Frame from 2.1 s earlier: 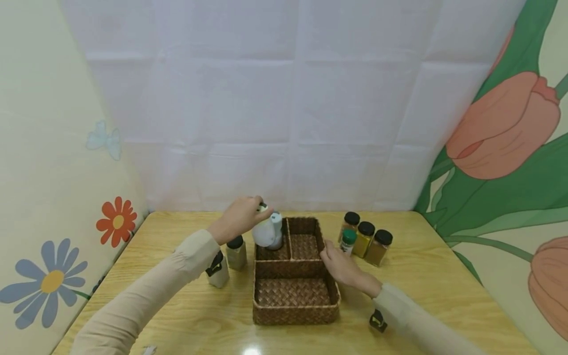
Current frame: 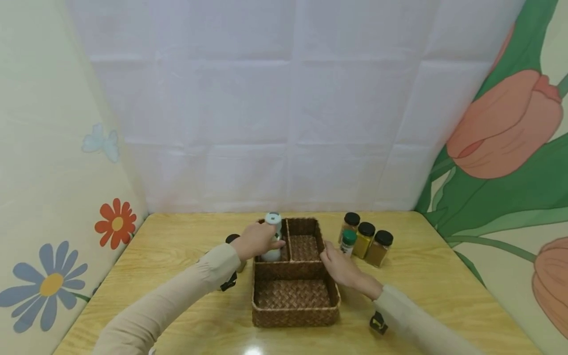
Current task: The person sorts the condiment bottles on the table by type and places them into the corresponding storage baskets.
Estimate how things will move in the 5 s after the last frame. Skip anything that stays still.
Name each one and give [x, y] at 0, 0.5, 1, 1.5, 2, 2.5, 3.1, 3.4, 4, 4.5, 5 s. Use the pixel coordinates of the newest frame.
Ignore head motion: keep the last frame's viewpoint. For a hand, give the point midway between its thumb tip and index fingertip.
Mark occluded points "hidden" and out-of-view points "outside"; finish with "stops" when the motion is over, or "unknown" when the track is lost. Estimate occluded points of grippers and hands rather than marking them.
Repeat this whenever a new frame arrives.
left hand: [289, 245] [289, 246] [290, 245] [294, 240] [281, 234] [275, 239] [269, 243] stops

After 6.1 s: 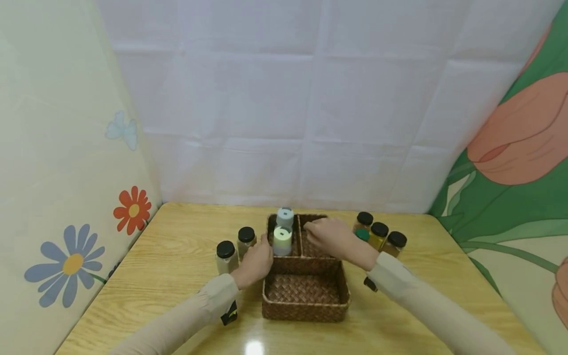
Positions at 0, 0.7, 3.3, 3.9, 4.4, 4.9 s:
black-capped jar of dark pepper: [246, 243] [246, 243] [242, 243] [242, 237] [245, 225] [255, 213]
right hand: [318, 234] [295, 234] [249, 240] [250, 225] [254, 214] [266, 201]

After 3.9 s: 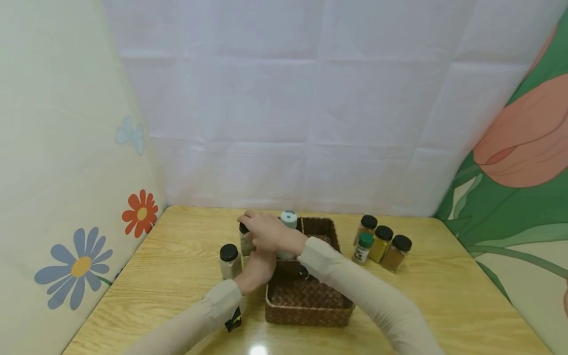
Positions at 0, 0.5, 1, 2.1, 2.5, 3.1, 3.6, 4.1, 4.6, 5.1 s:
black-capped jar of dark pepper: [247, 240] [249, 228] [259, 216] [288, 206] [298, 203] [314, 205] [317, 211] [319, 221] [318, 226] [319, 230]
right hand: [254, 227] [259, 216] [270, 204] [301, 191] [310, 188] [328, 190] [329, 200] [330, 209] [327, 215] [327, 221]

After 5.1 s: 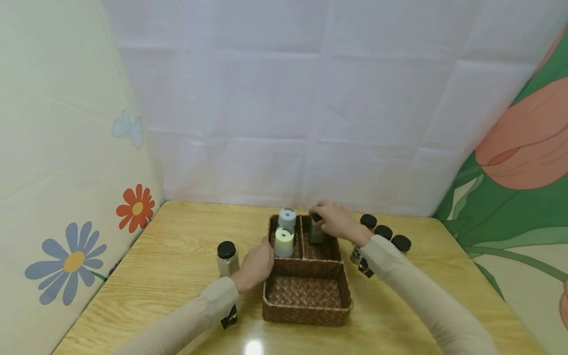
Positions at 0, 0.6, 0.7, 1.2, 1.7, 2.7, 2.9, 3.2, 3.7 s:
right hand: [325, 220] [322, 221] [322, 221] [321, 221] [320, 221] [315, 219] [311, 219] [304, 222] [294, 224]

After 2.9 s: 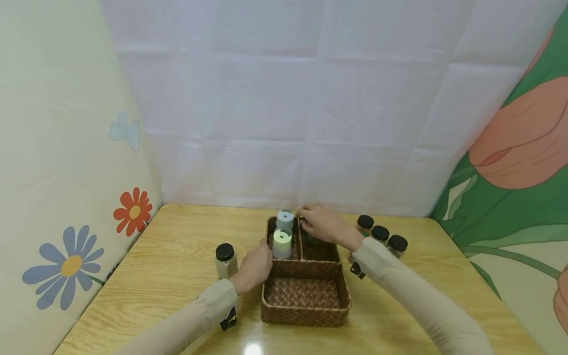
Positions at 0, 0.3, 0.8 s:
right hand: [309, 220] [302, 223] [292, 226]

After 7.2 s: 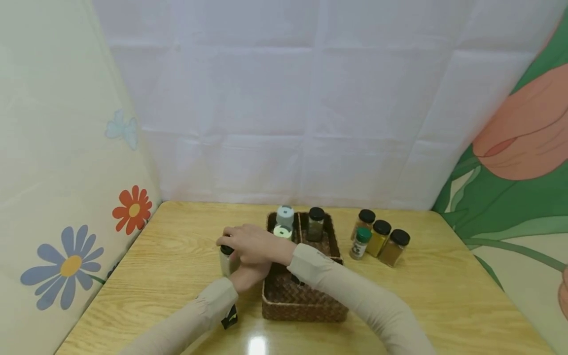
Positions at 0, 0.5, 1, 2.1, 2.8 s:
black-capped jar of pale powder: [229, 260] [231, 249] [241, 236] [273, 216] [288, 212]
right hand: [236, 250] [236, 240] [252, 225] [281, 201] [296, 198]

